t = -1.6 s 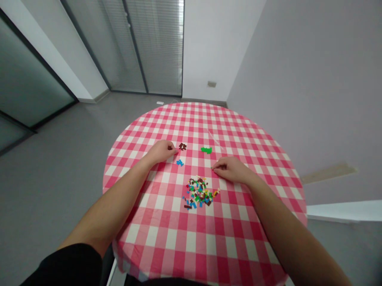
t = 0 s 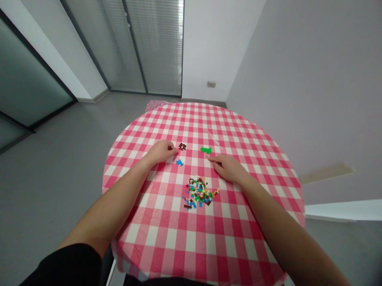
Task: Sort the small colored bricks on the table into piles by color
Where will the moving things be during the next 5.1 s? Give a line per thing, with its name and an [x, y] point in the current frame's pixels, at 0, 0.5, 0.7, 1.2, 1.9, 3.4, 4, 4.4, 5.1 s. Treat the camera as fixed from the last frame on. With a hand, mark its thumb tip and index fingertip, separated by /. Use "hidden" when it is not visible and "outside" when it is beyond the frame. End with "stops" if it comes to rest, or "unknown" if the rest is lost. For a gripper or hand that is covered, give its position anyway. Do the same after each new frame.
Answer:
left hand: [178, 150]/[173, 155] [178, 150]/[172, 155] [178, 150]/[172, 155] [178, 150]/[173, 155] [178, 150]/[173, 155] [178, 150]/[173, 155] [181, 160]/[180, 161] [187, 177]/[190, 178] [187, 180]/[194, 183]
right hand: [213, 163]/[207, 159] [211, 162]/[205, 157] [211, 162]/[204, 157] [209, 162]/[202, 156] [209, 161]/[203, 153] [209, 161]/[203, 152] [201, 175]/[199, 178] [204, 181]/[199, 179] [205, 181]/[197, 182]

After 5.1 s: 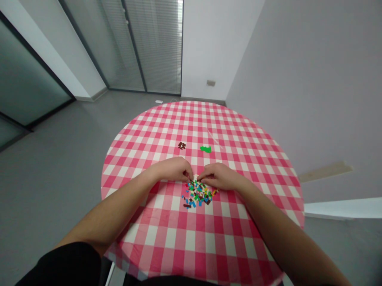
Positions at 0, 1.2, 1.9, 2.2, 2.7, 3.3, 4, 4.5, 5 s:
small brown brick: [192, 180] [195, 166] [178, 147] [178, 148] [178, 148] [179, 147] [178, 148] [179, 148] hidden
small brown brick: hidden [201, 183] [200, 182] [200, 182] [203, 168] [204, 167] [206, 171] [202, 169] [192, 166]
left hand: [187, 180]/[193, 183] [192, 168]/[194, 166] [177, 150]/[178, 148] [177, 151]/[178, 150] [176, 149]/[176, 151] [178, 147]/[174, 150] [177, 149]/[175, 151] [175, 149]/[178, 147] [176, 152]/[181, 156]
right hand: [204, 181]/[196, 182] [207, 183]/[200, 184] [207, 182]/[199, 184] [206, 183]/[198, 185] [206, 171]/[202, 172] [207, 169]/[204, 171] [209, 172]/[208, 174] [209, 172]/[202, 172] [203, 172]/[194, 166]

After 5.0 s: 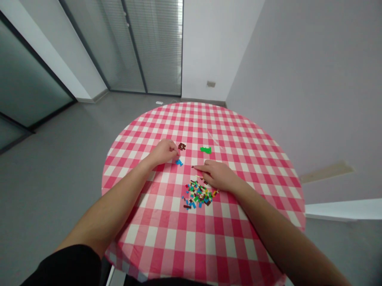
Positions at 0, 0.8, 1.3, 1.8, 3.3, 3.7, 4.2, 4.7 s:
small brown brick: [192, 167] [193, 165] [190, 157] [191, 157] [184, 148] hidden hidden hidden
small brown brick: [202, 180] [202, 180] [202, 180] [202, 180] [201, 178] [201, 178] [205, 166] [202, 166]
left hand: [175, 153]/[181, 157] [184, 168]/[193, 170] [184, 162]/[192, 162] [188, 163]/[193, 156] [184, 159]/[187, 150] [174, 144]/[181, 140] [193, 160]/[197, 161] [198, 166]/[201, 167]
right hand: [203, 173]/[194, 167] [207, 169]/[197, 165] [207, 169]/[197, 165] [207, 169]/[197, 165] [203, 179]/[201, 180] [201, 180]/[199, 181] [204, 170]/[203, 168] [202, 168]/[208, 163]

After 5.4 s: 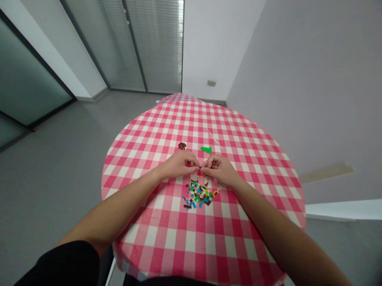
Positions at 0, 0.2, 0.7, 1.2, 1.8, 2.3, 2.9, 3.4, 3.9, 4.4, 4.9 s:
small brown brick: [199, 168] [188, 154] [180, 151] [180, 153] [181, 150] hidden hidden hidden hidden hidden hidden
small brown brick: hidden hidden [192, 181] [192, 181] [192, 181] [192, 181] [192, 181] [194, 182] [192, 166] [182, 149] [179, 150]
left hand: [198, 167]/[200, 171] [186, 154]/[188, 156] [179, 152]/[180, 155] [174, 154]/[181, 155] [174, 151]/[181, 151] [175, 151]/[182, 153] [191, 181]/[196, 184] [191, 181]/[191, 188] [190, 165]/[192, 167] [180, 151]/[181, 150] [178, 153]/[179, 152]
right hand: [201, 169]/[209, 168] [202, 167]/[208, 167] [203, 166]/[208, 166] [203, 165]/[208, 166] [203, 169]/[204, 169] [208, 181]/[203, 183] [210, 185]/[204, 186] [209, 184]/[204, 184] [208, 183]/[204, 182] stops

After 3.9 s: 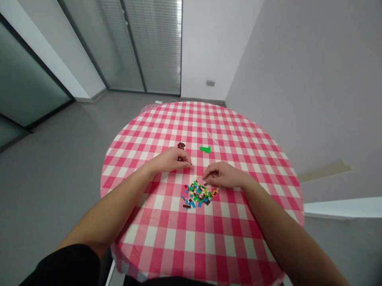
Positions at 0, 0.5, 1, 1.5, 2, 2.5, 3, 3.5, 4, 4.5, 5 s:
small brown brick: [191, 165] [181, 149] [178, 150] [178, 149] [179, 148] [179, 148] hidden hidden hidden hidden hidden
small brown brick: hidden hidden hidden [196, 182] [196, 182] [196, 182] [195, 181] [196, 182] [199, 169] stops
left hand: [189, 164]/[191, 167] [179, 151]/[180, 150] [177, 152]/[178, 152] [176, 151]/[176, 151] [179, 150]/[176, 151] [179, 150]/[176, 151] [180, 150]/[177, 153] [188, 159]/[186, 161] [195, 167]/[196, 171] stops
right hand: [207, 182]/[203, 181] [206, 181]/[203, 180] [206, 180]/[204, 180] [206, 180]/[203, 180] [206, 180]/[203, 180] [205, 180]/[201, 181] [200, 182]/[193, 182] [201, 184]/[194, 186] [202, 171]/[198, 170] [200, 167]/[198, 169] [200, 166]/[198, 169]

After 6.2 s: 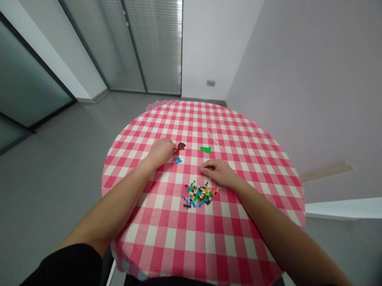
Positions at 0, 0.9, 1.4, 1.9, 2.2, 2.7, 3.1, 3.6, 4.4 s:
small brown brick: [207, 183] [207, 183] [207, 183] [207, 183] [207, 183] [207, 177] [207, 164] [205, 162] [204, 166]
left hand: [175, 149]/[174, 153] [177, 150]/[177, 152] [177, 150]/[177, 153] [179, 149]/[178, 152] [180, 150]/[177, 153] [178, 146]/[176, 152] [192, 158]/[192, 161] [202, 164]/[204, 164] [202, 166]/[204, 169]
right hand: [200, 170]/[199, 173] [201, 168]/[200, 172] [202, 169]/[200, 171] [211, 184]/[206, 184] [211, 184]/[205, 185] [208, 177]/[207, 180] [207, 165]/[207, 167] [206, 165]/[212, 160] [204, 169]/[209, 166]

